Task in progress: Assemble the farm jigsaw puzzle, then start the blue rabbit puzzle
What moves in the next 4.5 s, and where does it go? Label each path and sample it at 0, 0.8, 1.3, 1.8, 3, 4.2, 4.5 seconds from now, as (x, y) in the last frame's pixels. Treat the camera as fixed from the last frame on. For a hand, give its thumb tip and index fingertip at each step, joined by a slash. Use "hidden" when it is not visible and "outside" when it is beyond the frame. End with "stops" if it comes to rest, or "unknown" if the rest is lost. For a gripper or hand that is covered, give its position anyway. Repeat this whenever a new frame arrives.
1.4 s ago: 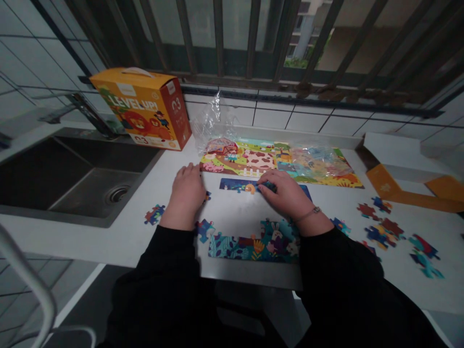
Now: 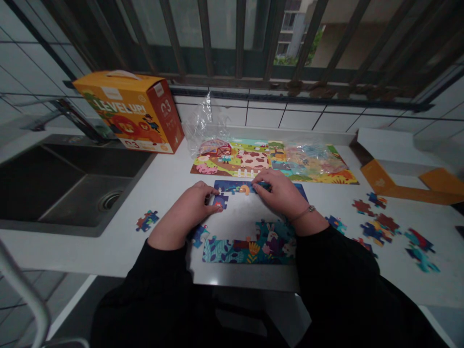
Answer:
blue and orange puzzle piece: hidden hidden hidden (200, 204) (244, 198) (257, 197) (257, 198)
left hand: (219, 209)/(218, 195) (218, 201)/(219, 190) (217, 201)/(220, 191) (196, 210)/(202, 198) (242, 199)/(234, 196) (228, 201)/(228, 201) (228, 202)/(228, 201)
right hand: (255, 185)/(254, 188) (254, 186)/(254, 189) (255, 187)/(254, 189) (256, 186)/(254, 188) (248, 206)/(243, 192) (264, 207)/(258, 203) (264, 206)/(260, 203)

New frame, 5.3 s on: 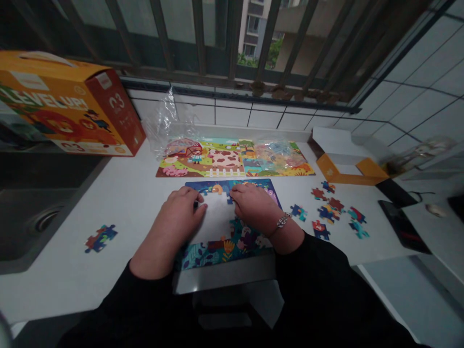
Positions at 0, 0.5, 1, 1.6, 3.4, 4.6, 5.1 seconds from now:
blue and light teal puzzle piece: (169, 244) (169, 244) (172, 241) (160, 228) hidden hidden hidden
teal and red puzzle piece: (357, 216) (358, 212) (360, 208) (328, 233) (189, 206) (211, 193) (209, 194)
dark blue and red puzzle piece: (320, 230) (320, 230) (320, 230) (320, 230) (183, 210) (187, 216) (188, 216)
left hand: (203, 205)/(201, 204) (152, 217)/(141, 209) (171, 241)/(167, 222) (158, 235)/(164, 223) (190, 224)/(192, 198) (191, 225)/(193, 209) (188, 224)/(194, 211)
right hand: (236, 203)/(230, 201) (346, 207)/(348, 205) (360, 212)/(363, 212) (318, 234)/(325, 239) (188, 219)/(201, 211) (218, 176)/(215, 193) unknown

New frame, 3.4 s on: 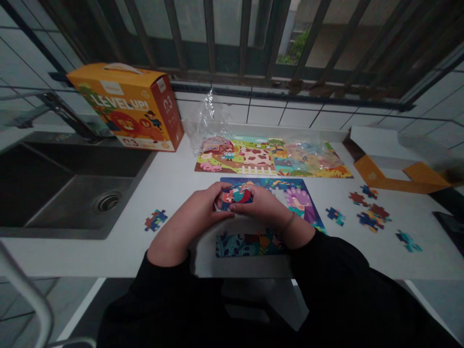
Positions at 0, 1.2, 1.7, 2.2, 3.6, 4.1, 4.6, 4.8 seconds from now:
teal and red puzzle piece: (240, 195) (264, 185) (262, 185) (260, 186) (252, 191) (247, 197) (249, 201) (246, 202)
left hand: (229, 213)/(230, 190) (227, 215)/(228, 200) (225, 214)/(228, 203) (226, 209)/(228, 204) (235, 208)/(231, 181) (236, 206)/(236, 185) (235, 213)/(232, 199) (234, 216)/(238, 192)
right hand: (229, 208)/(238, 203) (258, 171)/(251, 187) unknown

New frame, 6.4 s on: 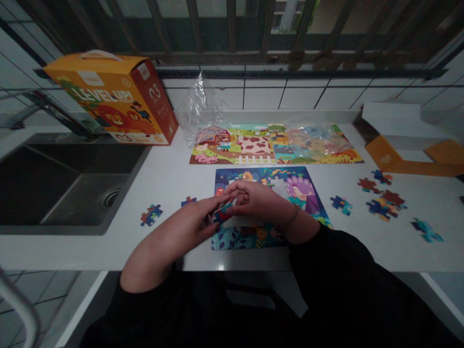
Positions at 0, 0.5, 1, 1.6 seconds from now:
left hand: (218, 223)/(234, 195) (222, 207)/(223, 199) (218, 214)/(220, 210) (218, 213)/(219, 209)
right hand: (224, 216)/(224, 199) (222, 207)/(232, 206) (226, 219)/(232, 220) (230, 221)/(230, 214)

